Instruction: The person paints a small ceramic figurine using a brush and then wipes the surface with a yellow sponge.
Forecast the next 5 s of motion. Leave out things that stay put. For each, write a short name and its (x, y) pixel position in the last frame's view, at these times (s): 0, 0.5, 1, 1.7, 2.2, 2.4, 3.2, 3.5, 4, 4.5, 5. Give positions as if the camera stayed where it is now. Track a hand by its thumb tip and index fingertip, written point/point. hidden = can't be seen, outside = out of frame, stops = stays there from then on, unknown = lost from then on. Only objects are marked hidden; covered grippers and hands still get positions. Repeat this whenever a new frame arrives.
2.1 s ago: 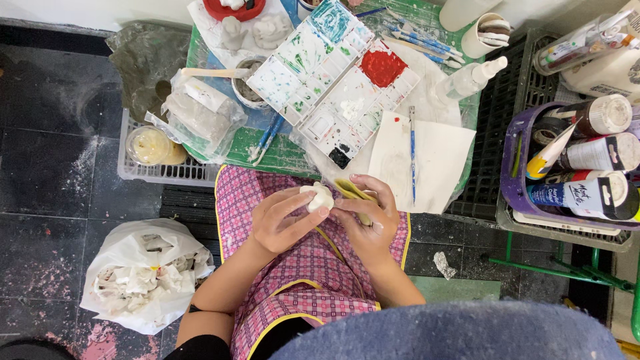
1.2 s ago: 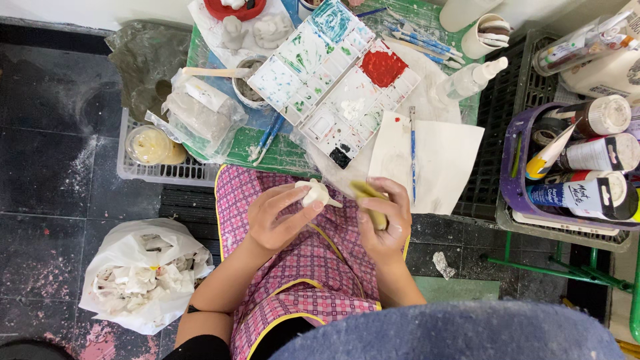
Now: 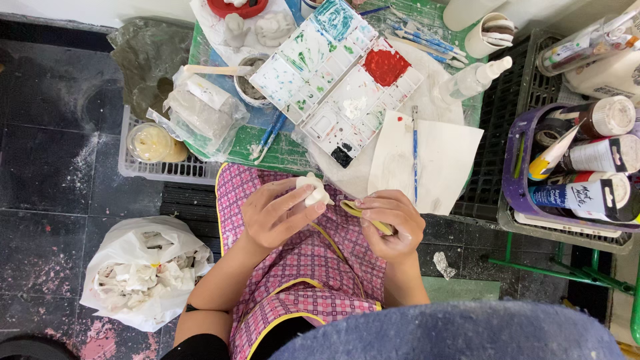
small white ceramic figurine: (314, 190) (316, 185) (319, 186) (321, 187) (316, 184) (319, 187) (319, 182) (320, 181) (322, 182) (315, 178) (311, 173)
round yellow sponge: (366, 216) (358, 217) (358, 191) (357, 190) (367, 192) (360, 190) (347, 200) (348, 203) (353, 197) (344, 202) (347, 201)
left hand: (316, 206)/(324, 205) (316, 195)/(313, 180) (317, 196)/(317, 182) (317, 198)/(323, 185) (316, 199)/(312, 172) (320, 206)/(317, 171) (316, 204)/(316, 162) (318, 207)/(318, 161) (321, 208)/(323, 161) (316, 203)/(309, 155) (318, 191)/(302, 151)
right hand: (361, 214)/(368, 212) (349, 212)/(365, 218) (331, 205)/(341, 195) (329, 205)/(339, 197) (335, 216)/(358, 185) (331, 216)/(354, 184) (341, 198)/(343, 200) (340, 200)/(344, 201) (335, 201)/(332, 203) (333, 208)/(326, 208) (335, 206)/(331, 207)

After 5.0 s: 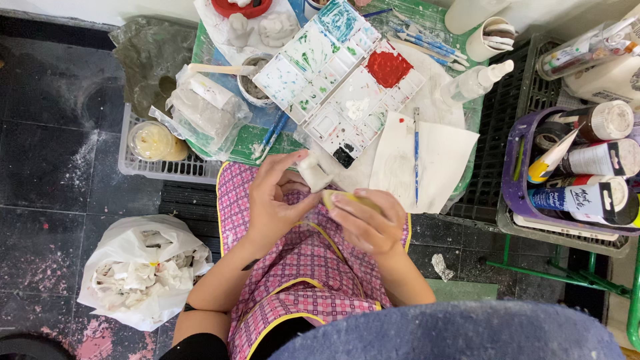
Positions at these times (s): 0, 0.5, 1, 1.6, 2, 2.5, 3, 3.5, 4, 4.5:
small white ceramic figurine: (314, 174) (314, 176) (315, 179) (315, 176) (315, 176) (316, 177) (317, 175) (299, 173) stops
round yellow sponge: (350, 202) (355, 196) (349, 200) (352, 200) (344, 199) (352, 199) (346, 199) (360, 246) (425, 228) (485, 192)
left hand: (320, 192)/(305, 152) (322, 197)/(305, 156) (320, 205)/(311, 156) (318, 203)/(309, 155) (317, 200)/(308, 154) (319, 204)/(310, 157) (321, 199)/(309, 154) (306, 197)/(292, 152) stops
right hand: (337, 207)/(333, 207) (337, 199)/(333, 201) (336, 201)/(331, 206) (337, 200)/(334, 204) (331, 203)/(327, 205) (339, 199)/(338, 204) (336, 209)/(328, 206) (356, 247)/(350, 242) (432, 220)/(428, 210) (496, 193)/(514, 183)

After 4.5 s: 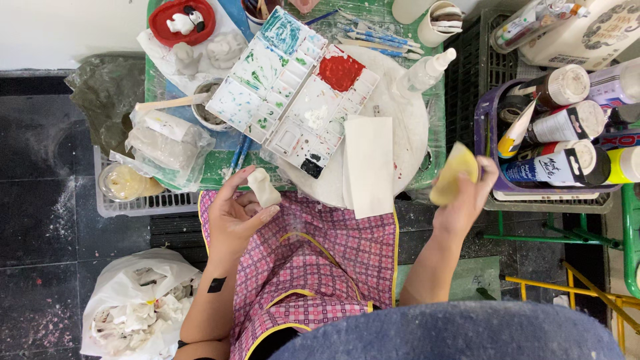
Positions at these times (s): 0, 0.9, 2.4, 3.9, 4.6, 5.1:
small white ceramic figurine: (263, 188) (274, 180) (216, 172) (228, 120) (255, 90) (257, 105)
round yellow sponge: (454, 174) (420, 140) stops
left hand: (275, 210)/(253, 169) (283, 205)/(265, 162) (231, 193)/(200, 159) (244, 140)/(211, 102) (274, 114)/(238, 71) (272, 127)/(242, 89)
right hand: (463, 174)/(480, 161) (465, 119)/(468, 108) (467, 155)/(473, 152) (445, 149)/(446, 144) (401, 92)/(399, 84) outside

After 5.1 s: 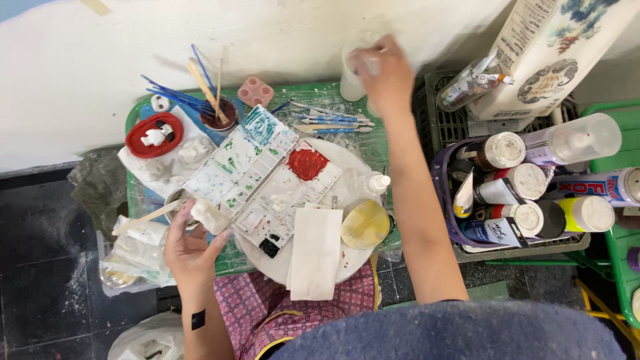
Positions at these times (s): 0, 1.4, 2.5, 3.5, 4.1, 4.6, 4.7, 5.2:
small white ceramic figurine: (210, 216) (270, 284) (267, 299) (267, 302) (262, 305) (259, 303) (259, 303) (254, 300)
blue paintbrush with orange bristles: hidden (372, 302) (349, 299) (356, 311) (343, 291) (334, 291) (333, 291) (341, 290)
left hand: (227, 232)/(193, 206) (275, 308)/(263, 263) (278, 323)/(256, 280) (275, 329)/(259, 282) (268, 334)/(253, 283) (269, 332)/(250, 283) (270, 331)/(250, 284) (263, 331)/(245, 277)
right hand: (356, 60)/(358, 57) (429, 320)/(421, 304) (398, 305)/(392, 293) (409, 317)/(403, 302) (388, 285)/(385, 276) (379, 283)/(377, 274) (375, 282)/(373, 272) (384, 281)/(381, 268)

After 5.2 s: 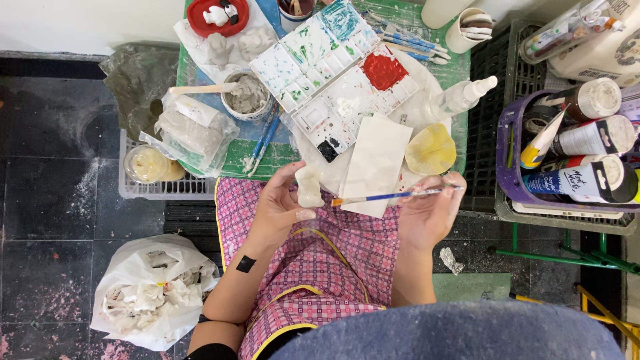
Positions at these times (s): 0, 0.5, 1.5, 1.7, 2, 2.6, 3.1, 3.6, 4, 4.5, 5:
small white ceramic figurine: (309, 187) (310, 188) (316, 199) (319, 202) (319, 202) (321, 188) (322, 190) (311, 185) (275, 175) (274, 172) (279, 173)
blue paintbrush with orange bristles: (397, 195) (394, 207) (404, 195) (386, 199) (394, 202) (397, 217) (415, 206) (420, 191) (393, 175) (343, 186) (363, 202)
left hand: (314, 216)/(302, 164) (314, 215)/(306, 166) (319, 208)/(309, 198) (319, 209)/(313, 201) (319, 210)/(311, 199) (327, 214)/(311, 166) (327, 216)/(316, 167) (313, 199)/(297, 171) (282, 202)/(264, 155) (284, 200)/(262, 153) (263, 178)/(268, 153)
right hand: (448, 189)/(447, 178) (448, 210)/(446, 198) (445, 184)/(441, 176) (426, 184)/(422, 175) (435, 187)/(433, 178) (437, 218)/(440, 209) (455, 211)/(459, 199) (455, 204)/(458, 192) (420, 195)/(415, 186) (359, 202)/(357, 195) (408, 207)/(406, 193)

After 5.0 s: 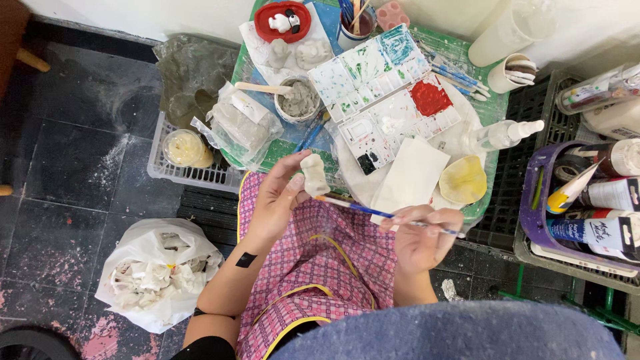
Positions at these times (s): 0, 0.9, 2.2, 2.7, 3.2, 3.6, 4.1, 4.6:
small white ceramic figurine: (314, 175) (322, 180) (329, 184) (328, 192) (330, 200) stops
blue paintbrush with orange bristles: (390, 216) (413, 209) (432, 208) (425, 204) (430, 214) (420, 211) (458, 201) (411, 226)
left hand: (298, 177)/(306, 155) (309, 179)/(314, 161) (322, 194)/(317, 169) (326, 206)/(295, 161) (325, 212)/(306, 184) (329, 219)/(308, 194) (324, 213)/(287, 180) (327, 211)/(317, 185)
right hand: (435, 228)/(434, 215) (457, 221)/(456, 209) (477, 225)/(477, 212) (468, 216)/(462, 208) (481, 216)/(474, 206) (469, 208)/(467, 198) (504, 218)/(494, 210) (429, 238)/(428, 236)

